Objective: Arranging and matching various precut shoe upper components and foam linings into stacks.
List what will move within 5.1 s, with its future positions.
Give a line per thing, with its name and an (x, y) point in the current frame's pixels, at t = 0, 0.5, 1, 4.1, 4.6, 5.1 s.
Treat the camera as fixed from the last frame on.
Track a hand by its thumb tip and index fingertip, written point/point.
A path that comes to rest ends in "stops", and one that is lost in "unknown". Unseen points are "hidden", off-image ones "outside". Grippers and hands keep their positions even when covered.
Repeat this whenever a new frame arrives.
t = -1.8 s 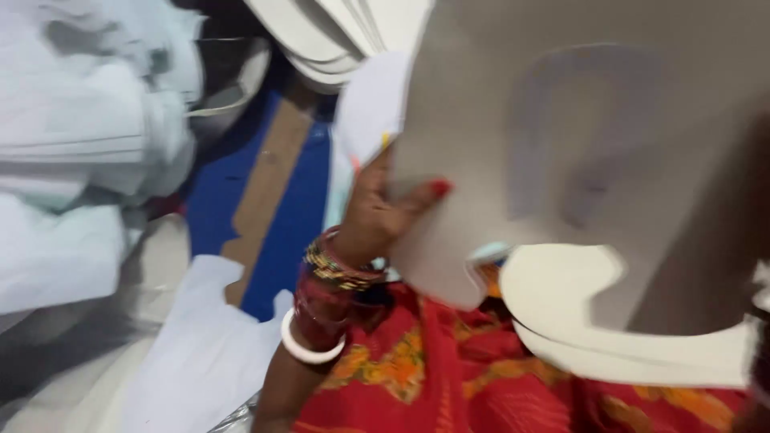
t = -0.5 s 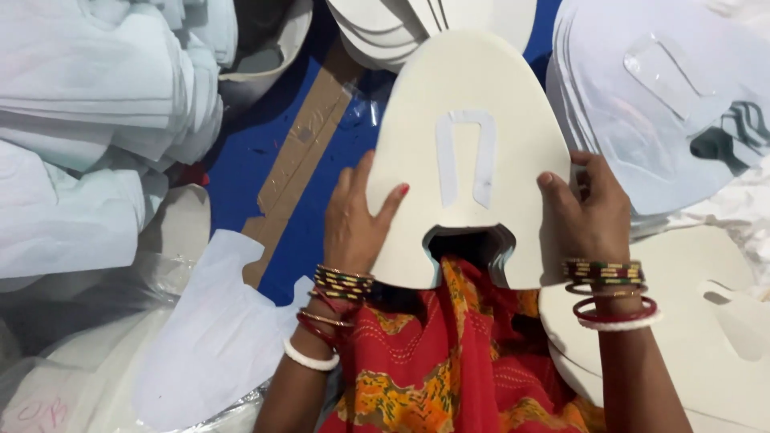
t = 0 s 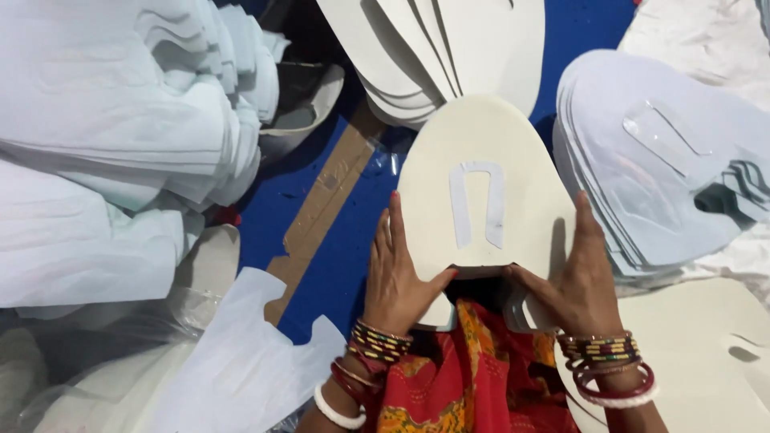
cream foam lining with U-shaped patch: (481, 204) (505, 214) (484, 225) (495, 192) stops
white-blue shoe upper with orange and yellow stripes: (247, 367) (247, 367) (247, 367) hidden (262, 369) (254, 371)
left hand: (455, 274)/(394, 194) (422, 270)/(381, 228) (414, 262)/(392, 219) (343, 318)/(334, 292) (248, 355)/(204, 357) (231, 378)/(189, 371)
right hand: (509, 275)/(588, 192) (578, 269)/(639, 217) (572, 256)/(597, 213) unknown

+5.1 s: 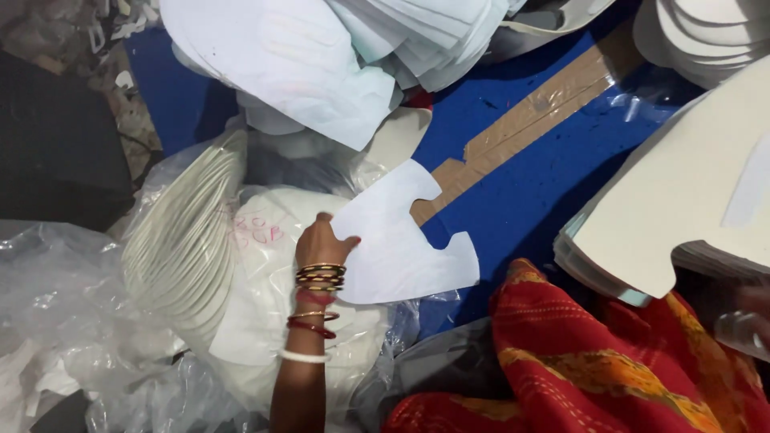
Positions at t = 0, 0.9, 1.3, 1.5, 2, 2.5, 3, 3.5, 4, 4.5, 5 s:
white-blue shoe upper with orange and yellow stripes: (373, 247) outside (759, 201) outside (760, 195) (746, 201) (740, 205) (737, 209) stops
left hand: (359, 241)/(330, 219) (706, 199)/(737, 105) (723, 172)/(726, 138) (726, 187)/(737, 136) (670, 216)/(668, 159) (664, 225)/(655, 164) (657, 226)/(657, 165) (658, 229)/(648, 167) (653, 234)/(649, 169) (656, 230)/(654, 164) (660, 236)/(645, 155)
right hand: (672, 317)/(659, 260) outside outside outside outside outside outside outside outside outside outside

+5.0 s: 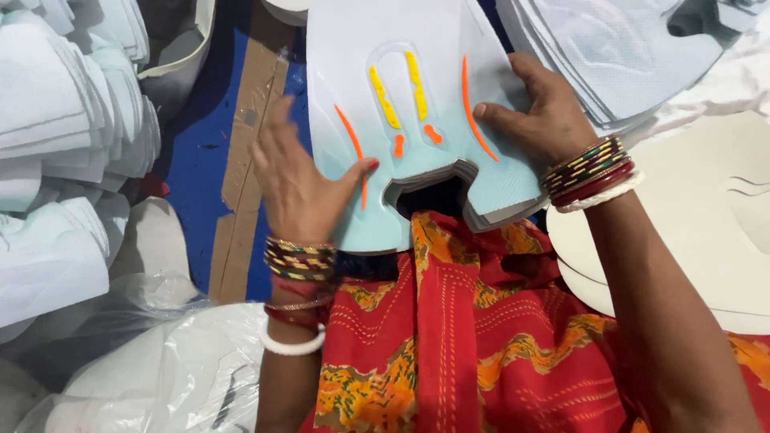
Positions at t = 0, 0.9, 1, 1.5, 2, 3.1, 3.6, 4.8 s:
white-blue shoe upper with orange and yellow stripes: (403, 102) (406, 101) (406, 102) (404, 98) (399, 91) (408, 88) (416, 88) (424, 99)
left hand: (375, 168)/(303, 114) (421, 196)/(465, 154) (421, 195)/(464, 155) (475, 214)/(457, 155) (465, 209)/(461, 151) (354, 194)/(312, 173) (358, 145)/(305, 101) (357, 218)/(338, 211)
right hand: (478, 109)/(486, 75) (518, 180)/(513, 160) (517, 180)/(511, 161) (509, 184)/(513, 166) (515, 128)/(489, 124) (382, 119)/(369, 68) (388, 121)/(375, 71) (391, 124)/(378, 75)

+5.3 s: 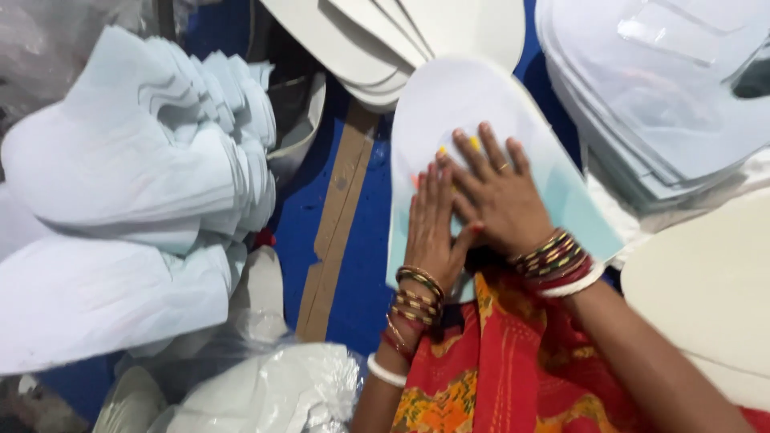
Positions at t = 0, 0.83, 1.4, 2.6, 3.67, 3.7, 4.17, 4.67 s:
plain cream foam lining: (710, 283) (710, 283) (710, 283) outside outside outside outside (510, 238)
left hand: (482, 231)/(443, 172) (475, 235)/(438, 193) (470, 231)/(433, 188) (447, 230)/(407, 185) (613, 315)/(640, 304) (611, 315)/(639, 303) (639, 328)/(618, 297) (457, 272)/(455, 241)
right hand: (450, 196)/(439, 155) (407, 184)/(389, 151) (423, 133)/(420, 83) (633, 335)/(663, 267) outside outside unknown

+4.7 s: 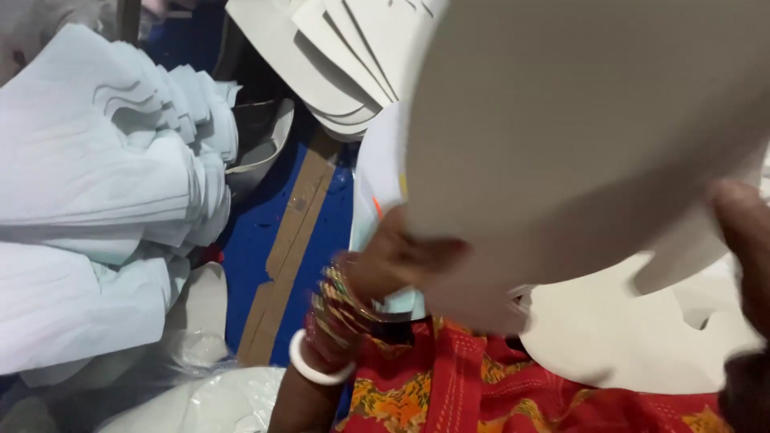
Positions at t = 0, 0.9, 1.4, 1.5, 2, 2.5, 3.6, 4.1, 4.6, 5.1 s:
plain cream foam lining: (577, 144) (432, 194) (432, 186) (430, 182) (481, 225) stops
white-blue shoe upper with orange and yellow stripes: (595, 115) (595, 115) (584, 121) (584, 118) (588, 123) (593, 126) (625, 112) (560, 135) (481, 162) (383, 196)
clear U-shaped tape backing: (583, 107) (583, 107) (583, 107) (583, 107) (583, 107) (583, 107) hidden hidden hidden (380, 207)
left hand: (449, 257)/(448, 230) (414, 273)/(364, 187) (423, 274)/(360, 187) (422, 275)/(360, 187) (422, 274)/(362, 188) (405, 252)/(352, 186) (502, 103)/(493, 110) (505, 107)/(501, 45) (471, 113)/(540, 89) (291, 259)/(335, 233)

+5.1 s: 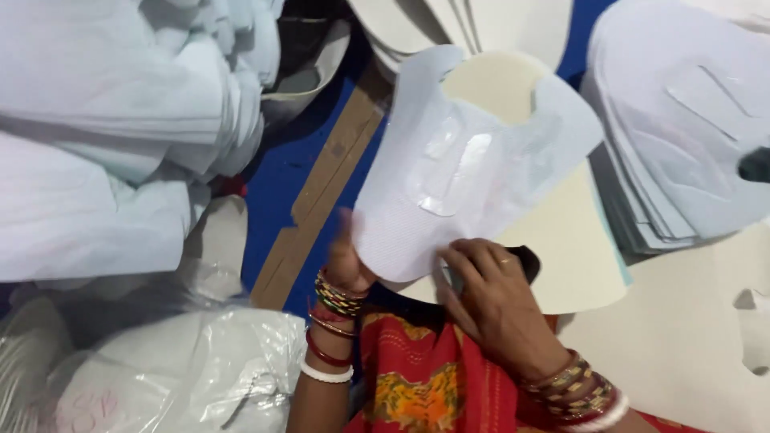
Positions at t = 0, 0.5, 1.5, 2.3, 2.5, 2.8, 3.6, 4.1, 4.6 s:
white-blue shoe upper with orange and yellow stripes: (463, 162) (460, 165) (469, 161) (471, 161) (472, 161) (465, 164) (446, 186) (428, 171) (514, 146)
clear U-shaped tape backing: (455, 174) (441, 181) (447, 181) (444, 181) (442, 181) (458, 171) outside hidden hidden
left hand: (340, 213)/(388, 191) (405, 241)/(407, 212) (409, 240)/(409, 213) (410, 239)/(409, 211) (409, 239)/(411, 211) (408, 239)/(410, 210) (381, 268)/(395, 250) (381, 239)/(383, 228) (465, 180)/(462, 132)
right hand: (445, 290)/(442, 250) (443, 219)/(449, 203) (443, 222)/(448, 213) (442, 215)/(453, 209) (445, 206)/(457, 201) (468, 171)/(480, 169) outside outside (747, 355)/outside

